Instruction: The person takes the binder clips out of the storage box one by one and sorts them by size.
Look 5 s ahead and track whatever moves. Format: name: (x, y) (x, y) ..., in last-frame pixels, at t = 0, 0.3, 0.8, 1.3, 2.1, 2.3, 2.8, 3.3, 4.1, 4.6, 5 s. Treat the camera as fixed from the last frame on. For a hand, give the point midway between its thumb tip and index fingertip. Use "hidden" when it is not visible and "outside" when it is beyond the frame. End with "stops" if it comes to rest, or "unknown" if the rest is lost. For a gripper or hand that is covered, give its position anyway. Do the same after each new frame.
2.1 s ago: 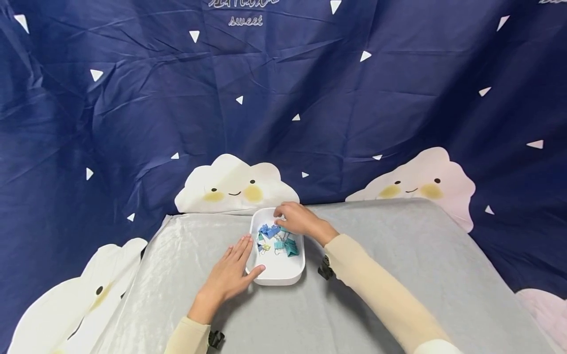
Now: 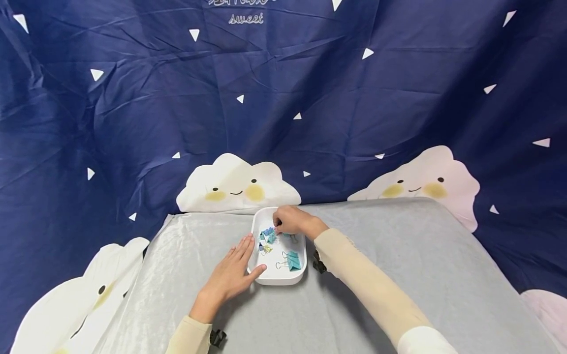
large blue binder clip: (275, 231) (276, 229) (278, 229) (275, 225) (282, 218) (288, 216) (307, 213) (327, 211) (334, 215) (332, 219) (331, 221)
right hand: (284, 230) (282, 227) (277, 223) (280, 218) (292, 211) (298, 210) (318, 207) (339, 206) (347, 211) (346, 216) (345, 217)

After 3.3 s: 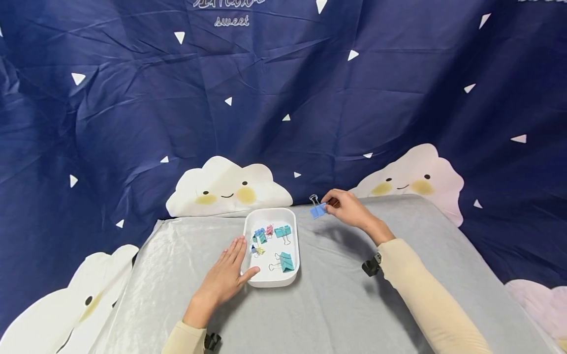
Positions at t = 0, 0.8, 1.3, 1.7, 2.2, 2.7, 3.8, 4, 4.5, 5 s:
right hand: (330, 205) (338, 210) (337, 215) (336, 216) (337, 216) (337, 213) (292, 218) (281, 225) (283, 262) (292, 271)

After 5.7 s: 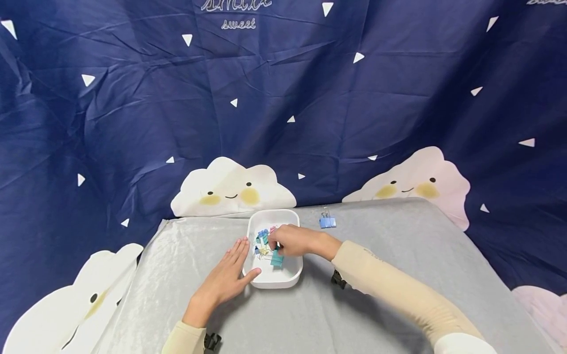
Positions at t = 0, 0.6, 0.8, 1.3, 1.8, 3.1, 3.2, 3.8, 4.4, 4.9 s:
large teal binder clip: (277, 260) (278, 253) (279, 250) (284, 242) (294, 235) (332, 219) (334, 218) (344, 217) stops
right hand: (284, 252) (286, 245) (288, 243) (293, 236) (306, 229) (344, 217) (346, 217) (358, 214) stops

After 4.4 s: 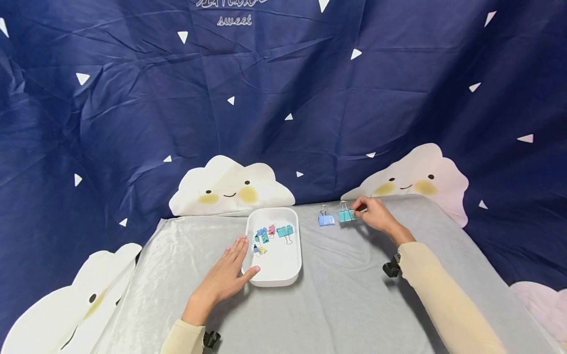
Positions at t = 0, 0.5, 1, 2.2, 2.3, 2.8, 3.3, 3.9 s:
right hand: (359, 212) (359, 213) (360, 213) (363, 214) (362, 214) (352, 203) (306, 203) (280, 215)

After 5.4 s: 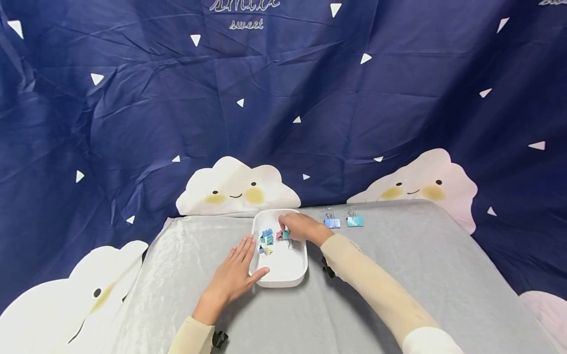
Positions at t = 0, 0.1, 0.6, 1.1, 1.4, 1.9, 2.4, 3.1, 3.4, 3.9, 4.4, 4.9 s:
large teal binder clip: (287, 235) (287, 235) (290, 242) (286, 239) (288, 236) (286, 238) (290, 229) (307, 217) (318, 213) (334, 210) (348, 212) (360, 212)
right hand: (295, 231) (295, 231) (291, 236) (294, 241) (296, 241) (292, 233) (298, 225) (316, 212) (326, 209) (344, 206) (357, 207) (371, 207)

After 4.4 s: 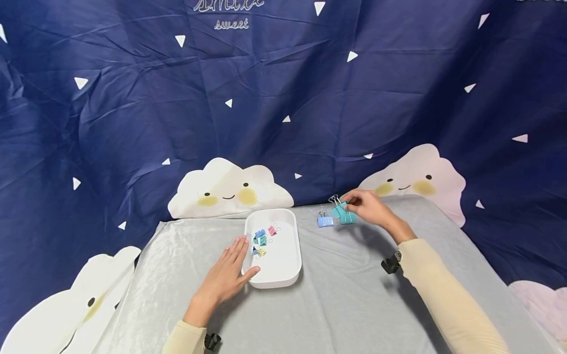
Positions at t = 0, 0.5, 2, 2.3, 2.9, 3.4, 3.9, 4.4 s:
large teal binder clip: (339, 209) (351, 209) (369, 215) stops
right hand: (349, 205) (362, 204) (381, 210) (381, 211) (380, 212) (383, 206) (356, 192) (307, 201)

